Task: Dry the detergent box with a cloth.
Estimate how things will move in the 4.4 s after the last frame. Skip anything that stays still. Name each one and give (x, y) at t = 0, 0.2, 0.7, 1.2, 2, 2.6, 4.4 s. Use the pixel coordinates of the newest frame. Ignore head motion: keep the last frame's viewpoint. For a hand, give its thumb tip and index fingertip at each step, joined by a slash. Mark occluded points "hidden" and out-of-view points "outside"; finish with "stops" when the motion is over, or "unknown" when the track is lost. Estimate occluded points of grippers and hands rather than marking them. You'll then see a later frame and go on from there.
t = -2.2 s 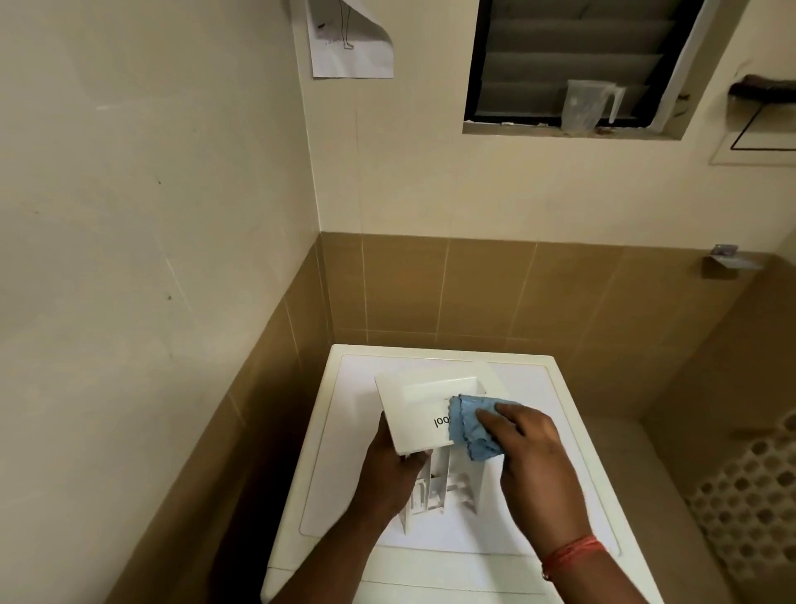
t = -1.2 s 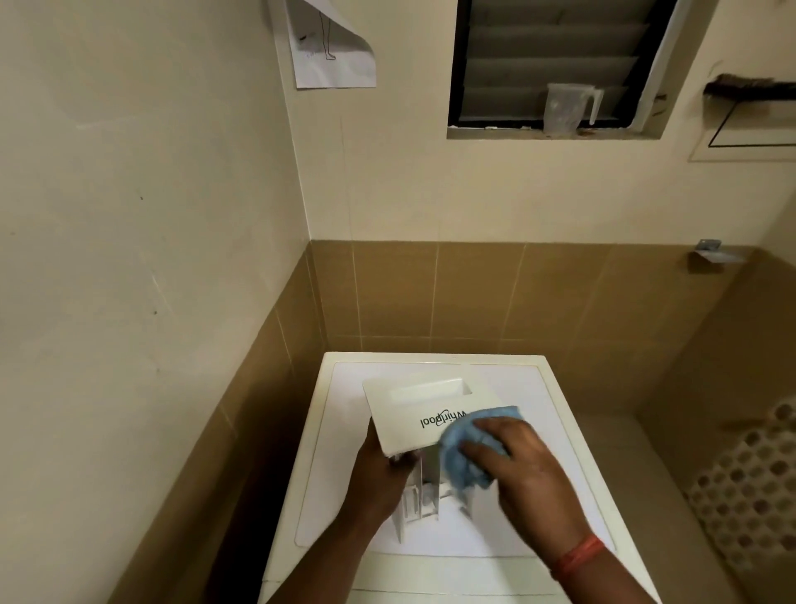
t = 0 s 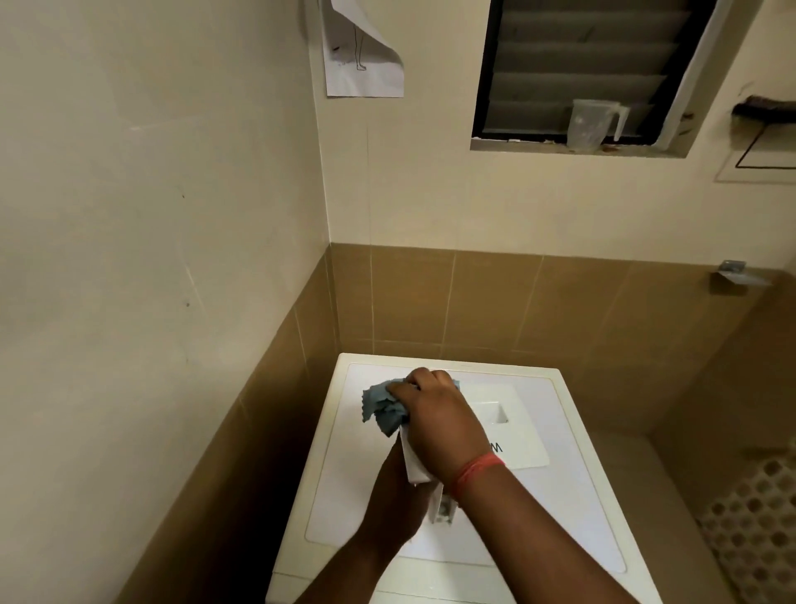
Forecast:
white detergent drawer: (470, 458) (468, 454) (458, 464) (456, 462) (456, 459) (453, 460) (458, 451)
blue cloth: (388, 403) (405, 443) (426, 405) (412, 411) (465, 403) (475, 398) (445, 462)
left hand: (471, 493)/(444, 454) (429, 459)/(417, 448) (440, 472)/(434, 439) (440, 474)/(427, 440) (432, 456)/(426, 429) (426, 460)/(424, 434) (427, 476)/(436, 461)
right hand: (403, 412)/(387, 384) (418, 476)/(395, 449) (461, 436)/(433, 396) (437, 434)/(417, 403) (489, 442)/(469, 400) (505, 431)/(481, 392) (452, 498)/(431, 459)

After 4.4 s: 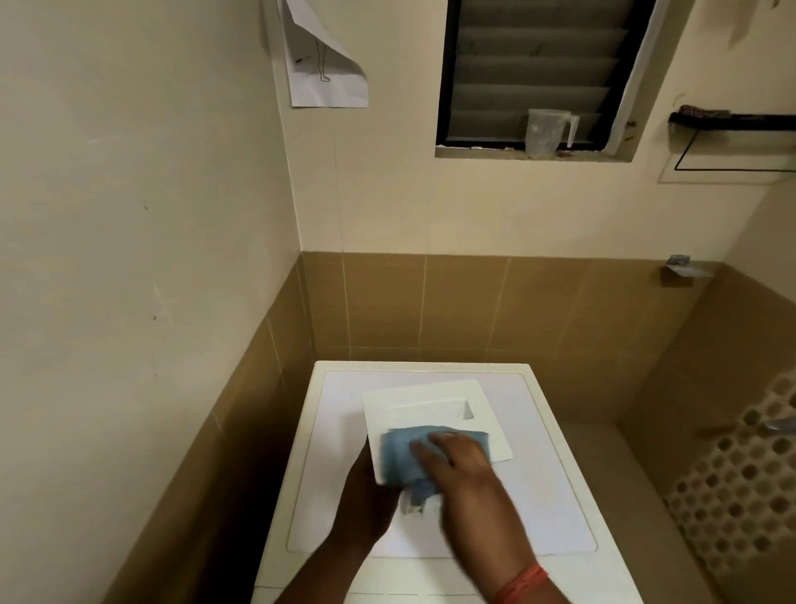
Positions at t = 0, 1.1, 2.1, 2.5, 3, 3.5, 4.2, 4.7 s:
white detergent drawer: (434, 446) (425, 456) (421, 456) (422, 432) (423, 434) (418, 470) (438, 495) (444, 488)
blue cloth: (420, 456) (441, 422) (426, 427) (381, 465) (411, 471) (506, 487) (521, 517) (410, 421)
left hand: (405, 473)/(413, 457) (408, 471)/(398, 438) (397, 466)/(392, 440) (388, 485)/(395, 476) (408, 462)/(403, 453) (400, 472)/(365, 471) (401, 554)/(401, 548) (378, 439)/(381, 429)
right hand: (429, 489)/(407, 455) (468, 441)/(455, 423) (463, 443)/(432, 416) (396, 499)/(370, 471) (415, 486)/(397, 465) (508, 493)/(498, 461) (534, 523)/(512, 501) (409, 449)/(408, 434)

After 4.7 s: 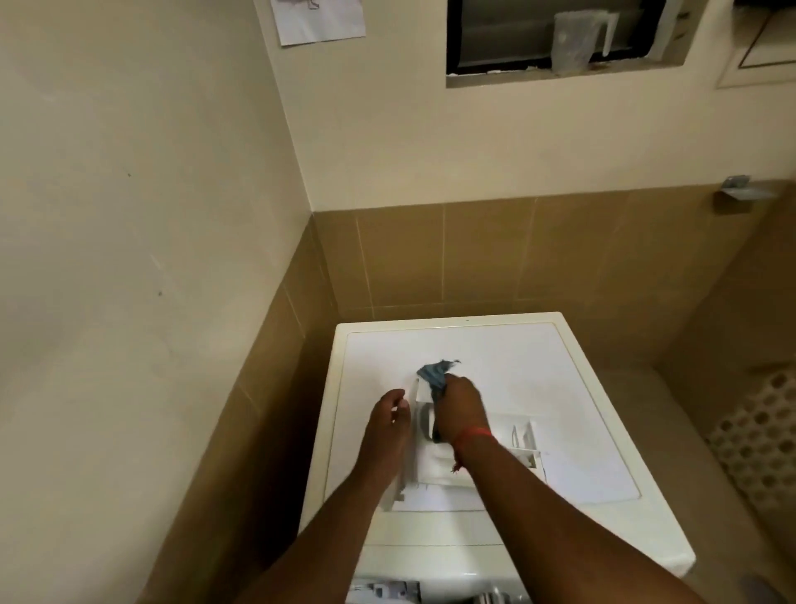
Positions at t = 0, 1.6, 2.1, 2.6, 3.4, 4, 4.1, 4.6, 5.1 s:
blue cloth: (435, 380) (425, 454) (449, 481) (451, 484) (476, 488) (454, 485) (455, 485) (521, 472) (445, 496)
left hand: (403, 401)/(406, 390) (412, 413)/(407, 402) (436, 417)/(414, 382) (435, 423)/(421, 387) (437, 422)/(420, 390) (440, 424)/(420, 388) (439, 422)/(421, 387) (440, 425)/(426, 393) (432, 420)/(422, 387)
right hand: (436, 408)/(434, 394) (443, 481)/(418, 457) (472, 536)/(436, 494) (462, 517)/(446, 492) (486, 516)/(475, 476) (480, 500)/(465, 473) (480, 507)/(465, 481) (564, 444)/(525, 437) (444, 510)/(429, 482)

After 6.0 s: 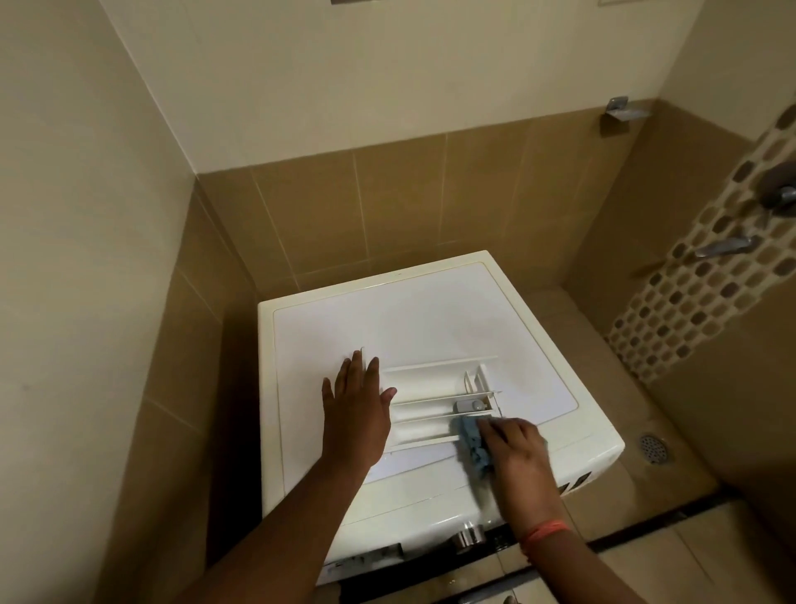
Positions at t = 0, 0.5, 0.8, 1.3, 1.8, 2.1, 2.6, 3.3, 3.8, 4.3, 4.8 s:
blue cloth: (475, 442) (494, 437) (480, 423) (457, 442) (412, 438) (425, 428) (417, 434) (444, 428) (476, 373) (413, 415) (412, 417)
left hand: (388, 387)/(374, 358) (387, 386)/(368, 352) (386, 387)/(372, 353) (381, 385)/(365, 350) (382, 384)/(365, 349) (381, 385)/(361, 351) (379, 385)/(359, 349) stops
right hand: (492, 472)/(483, 428) (502, 451)/(500, 425) (484, 455)/(497, 424) (465, 456)/(457, 428) (436, 454)/(418, 437) (423, 455)/(410, 444) (447, 455)/(423, 441) (429, 453)/(409, 442) (499, 400)/(477, 381) (420, 426)/(405, 416) (425, 426)/(412, 417)

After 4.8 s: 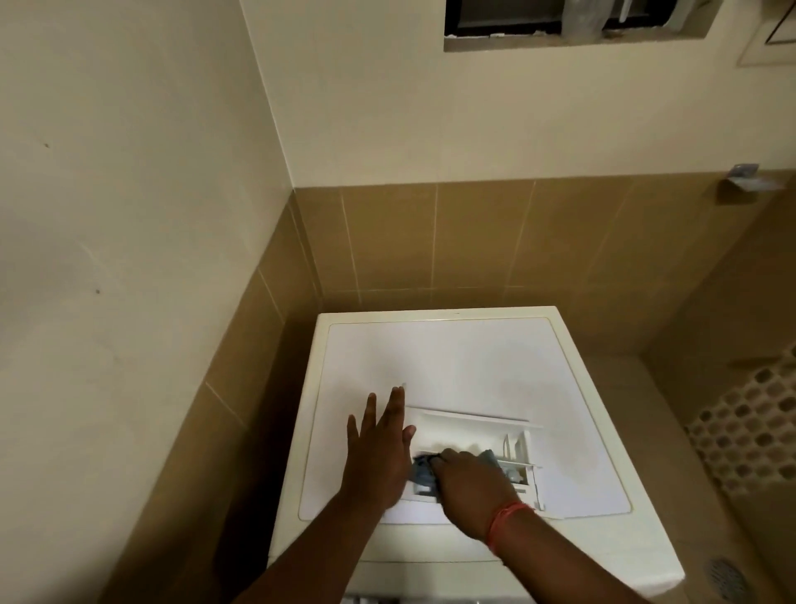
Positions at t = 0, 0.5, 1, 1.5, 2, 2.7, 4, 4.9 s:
blue cloth: (438, 471) (448, 467) (445, 468) (455, 465) (464, 460) (483, 453) (504, 436) (470, 436)
right hand: (449, 484)/(437, 470) (456, 475)/(461, 472) (450, 487)/(448, 489) (459, 459)/(464, 442) (469, 461)/(467, 444) (484, 441)/(485, 447) (465, 452)/(458, 445) (477, 448)/(464, 446)

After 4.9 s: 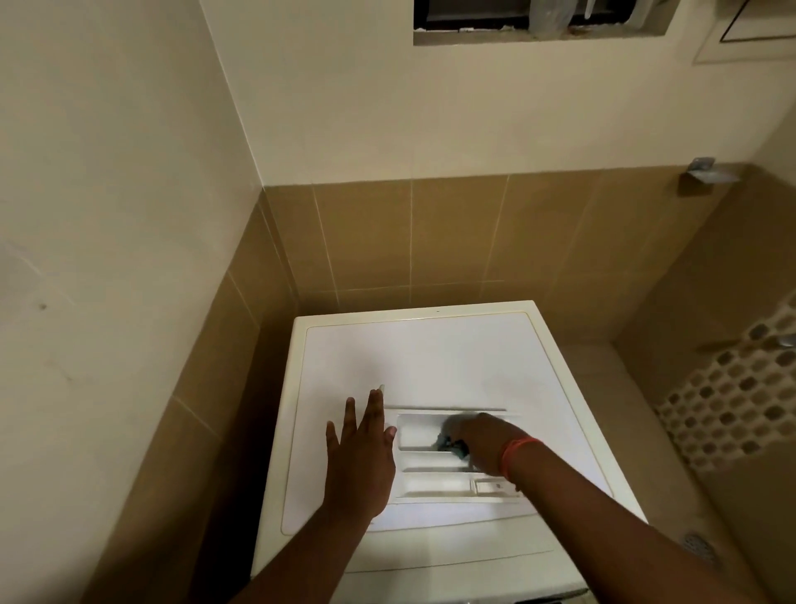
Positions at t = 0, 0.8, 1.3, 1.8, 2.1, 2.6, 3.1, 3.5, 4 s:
blue cloth: (455, 436) (397, 412) (409, 432) (412, 435) (440, 424) (450, 426) (419, 426) (402, 427) (498, 385)
right hand: (462, 448)/(450, 446) (395, 431)/(392, 405) (427, 441)/(419, 439) (426, 444)/(412, 438) (462, 421)/(444, 422) (451, 415)/(438, 407) (443, 432)/(425, 398) (415, 426)/(407, 408) (508, 393)/(501, 381)

